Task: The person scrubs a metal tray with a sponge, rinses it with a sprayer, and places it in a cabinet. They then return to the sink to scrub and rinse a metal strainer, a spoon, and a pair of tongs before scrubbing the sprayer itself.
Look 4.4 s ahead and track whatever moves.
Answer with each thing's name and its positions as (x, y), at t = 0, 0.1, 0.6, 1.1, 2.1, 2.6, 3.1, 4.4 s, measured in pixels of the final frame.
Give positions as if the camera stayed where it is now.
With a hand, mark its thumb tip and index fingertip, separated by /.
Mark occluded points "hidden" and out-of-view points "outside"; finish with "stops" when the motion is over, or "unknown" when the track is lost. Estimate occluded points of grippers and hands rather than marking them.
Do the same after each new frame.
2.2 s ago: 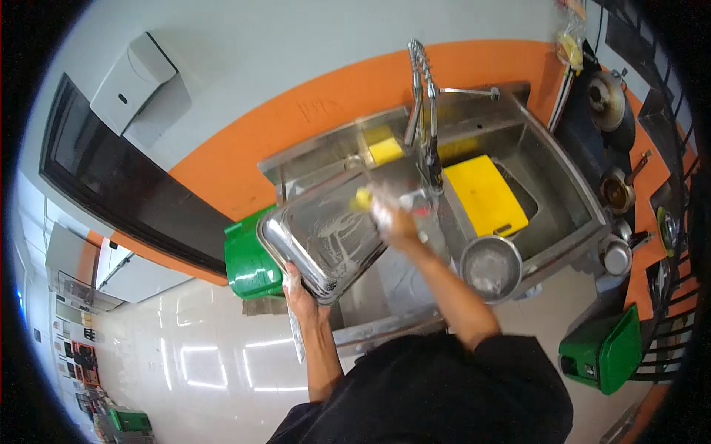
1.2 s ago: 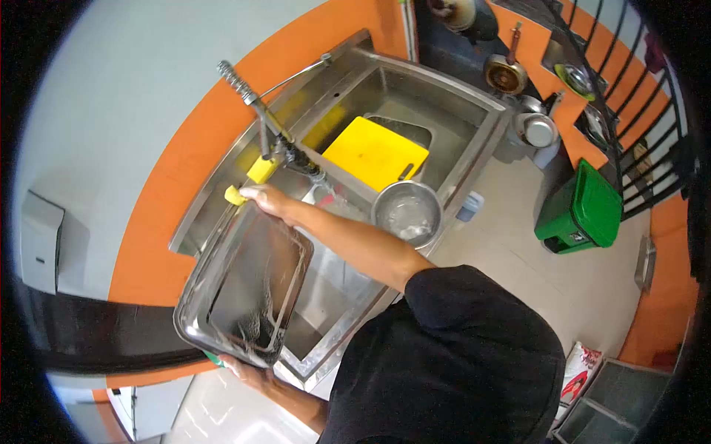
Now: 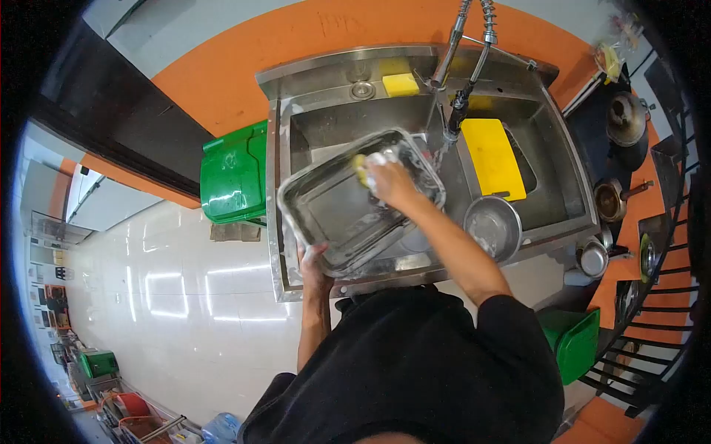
rectangular metal tray: (358, 202) (346, 198) (349, 196) (360, 179) (386, 180) (391, 184) (391, 197) (383, 193)
yellow sponge: (364, 169) (363, 210) (388, 205) (440, 218) (475, 220) (490, 220) stops
black faucet sprayer: (457, 117) (457, 117) (457, 117) (457, 117) (418, 122) (397, 139) (397, 125) (404, 157)
left hand: (320, 243)/(320, 227) (313, 242)/(313, 227) (317, 236)/(304, 215) (329, 209)/(321, 193) (353, 210)/(359, 202) (370, 197)/(361, 195) (368, 202)/(366, 175) (358, 202)/(377, 186)
right hand: (361, 177)/(360, 173) (363, 218)/(360, 208) (395, 194)/(398, 194) (448, 223)/(443, 214) (431, 81)/(417, 95) (418, 95)/(406, 120) (420, 70)/(409, 92) (418, 94)/(418, 118)

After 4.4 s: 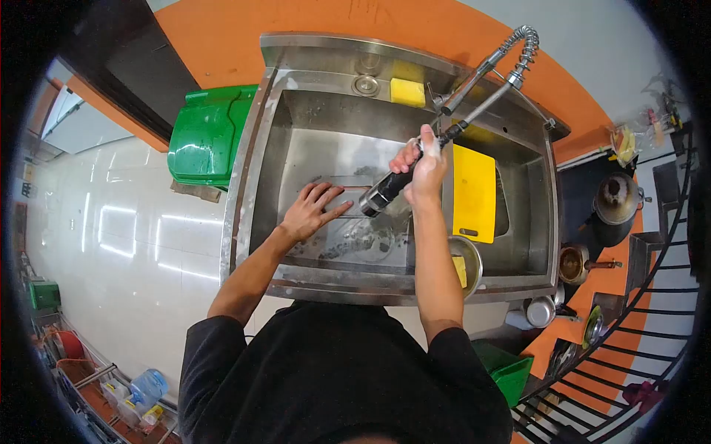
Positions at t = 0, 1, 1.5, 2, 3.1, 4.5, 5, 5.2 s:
rectangular metal tray: (355, 209) (358, 199) (362, 207) (354, 200) (347, 164) (370, 183) (357, 178) (363, 178)
black faucet sprayer: (391, 186) (393, 154) (382, 139) (369, 151) (369, 165) (386, 144) (376, 173) (377, 175)
left hand: (327, 210)/(351, 200) (350, 210)/(372, 208) (356, 227)/(375, 232) (350, 221)/(368, 223) (319, 186)/(318, 183) (335, 191)/(334, 174) (326, 186)/(326, 181) (328, 190)/(323, 184)
right hand: (431, 124)/(420, 150) (417, 107)/(407, 129) (406, 91)/(397, 116) (408, 92)/(396, 118) (407, 117)/(394, 141) (423, 116)/(401, 133) (414, 130)/(399, 153) (416, 131)/(400, 153)

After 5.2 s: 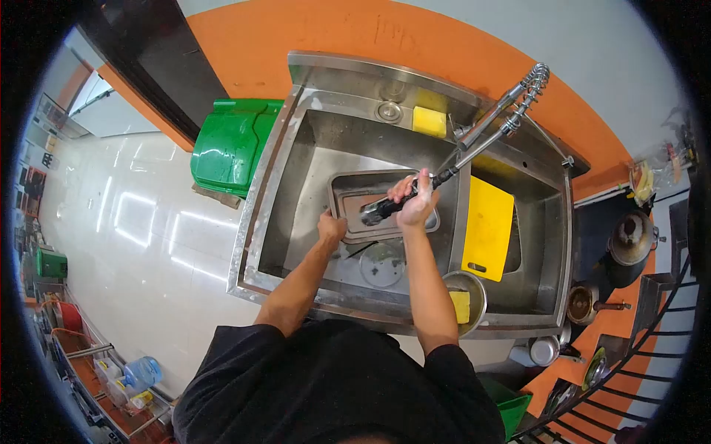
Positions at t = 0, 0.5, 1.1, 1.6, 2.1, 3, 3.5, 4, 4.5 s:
rectangular metal tray: (378, 204) (394, 216) (369, 193) (362, 195) (360, 215) (367, 241) (371, 204) (359, 207) (365, 199)
black faucet sprayer: (387, 206) (393, 207) (381, 193) (401, 182) (386, 192) (407, 181) (394, 178) (394, 171) (403, 178)
left hand: (342, 213)/(338, 206) (357, 225)/(354, 222) (341, 213)/(328, 192) (327, 212)/(353, 201) (335, 220)/(362, 218) (356, 250)/(381, 263) (352, 202)/(376, 192) (349, 185)/(341, 167) (323, 208)/(320, 198)
right hand: (428, 166)/(411, 187) (431, 170)/(415, 190) (432, 160)/(406, 178) (463, 139)/(434, 158) (448, 135)/(420, 158) (434, 134)/(419, 160) (442, 134)/(418, 152) (441, 132)/(422, 152) (437, 140)/(422, 159)

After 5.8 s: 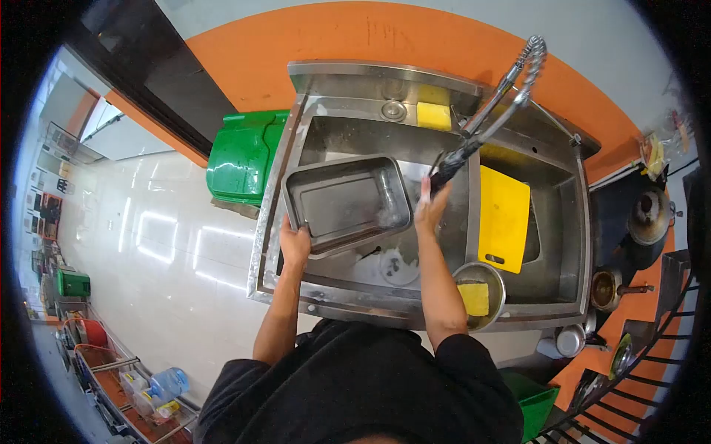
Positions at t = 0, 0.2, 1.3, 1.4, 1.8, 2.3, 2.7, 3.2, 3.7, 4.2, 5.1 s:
rectangular metal tray: (348, 204) (338, 195) (301, 205) (303, 206) (324, 242) (392, 340) outside outside outside outside hidden
black faucet sprayer: (448, 168) (470, 154) stops
left hand: (302, 226)/(298, 208) (290, 221)/(280, 195) (247, 241)/(233, 209) (253, 236)/(237, 205) (267, 236)/(262, 222) (322, 338)/(310, 309) outside/(465, 434) outside outside outside outside
right hand: (427, 174)/(439, 172) (400, 218)/(403, 213) (375, 208)/(370, 202) (377, 240)/(381, 228) (394, 281)/(397, 248) outside outside outside outside outside unknown

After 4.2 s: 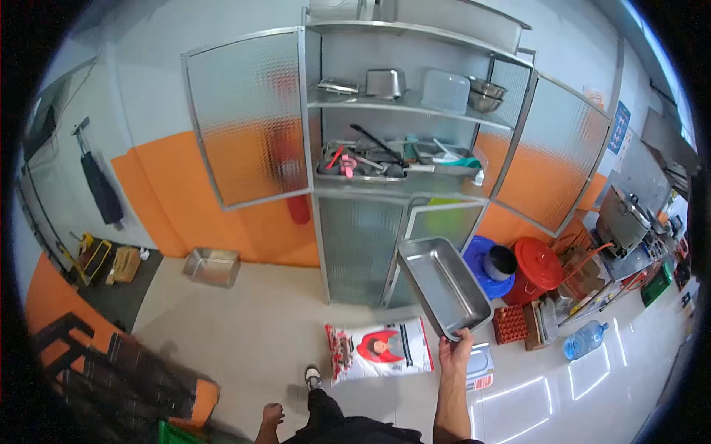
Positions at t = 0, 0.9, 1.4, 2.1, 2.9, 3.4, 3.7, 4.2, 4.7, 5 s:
rectangular metal tray: (444, 286) (368, 167) (335, 139) (337, 139) hidden hidden hidden hidden hidden hidden
left hand: (279, 403)/(282, 404) (284, 291)/(285, 293) (270, 284)/(272, 285) (282, 291)/(284, 293) (389, 405)/(380, 403) outside unknown
right hand: (460, 326)/(461, 323) (384, 199)/(386, 199) (330, 148)/(349, 161) (336, 158)/(347, 164) outside outside unknown

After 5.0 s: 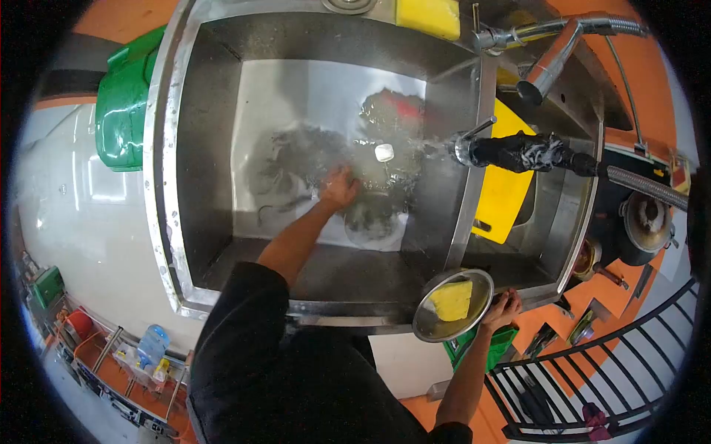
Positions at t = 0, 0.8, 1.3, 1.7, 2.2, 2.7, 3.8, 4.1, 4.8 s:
yellow sponge: (452, 300) (452, 300) (452, 300) (452, 300) (456, 294) (396, 354) (415, 326) (352, 330) (323, 357)
round ribbed strainer: (372, 220) (372, 220) (380, 212) (347, 187) (356, 234) (365, 264) (360, 387) (342, 367) (320, 378)
left hand: (356, 180)/(349, 161) (325, 244)/(325, 220) (358, 202)/(364, 179) (320, 199)/(312, 164) (330, 258)/(339, 244) (354, 287)/(364, 280) (329, 404)/(350, 373) (318, 375)/(331, 361) (303, 380)/(309, 379)
right hand: (507, 291)/(512, 287) (508, 294)/(514, 290) (509, 295)/(515, 292) (506, 329)/(520, 323) (454, 319)/(470, 303) (400, 384)/(421, 381) (410, 373)/(414, 343) (362, 367)/(350, 371) (341, 391)/(315, 407)

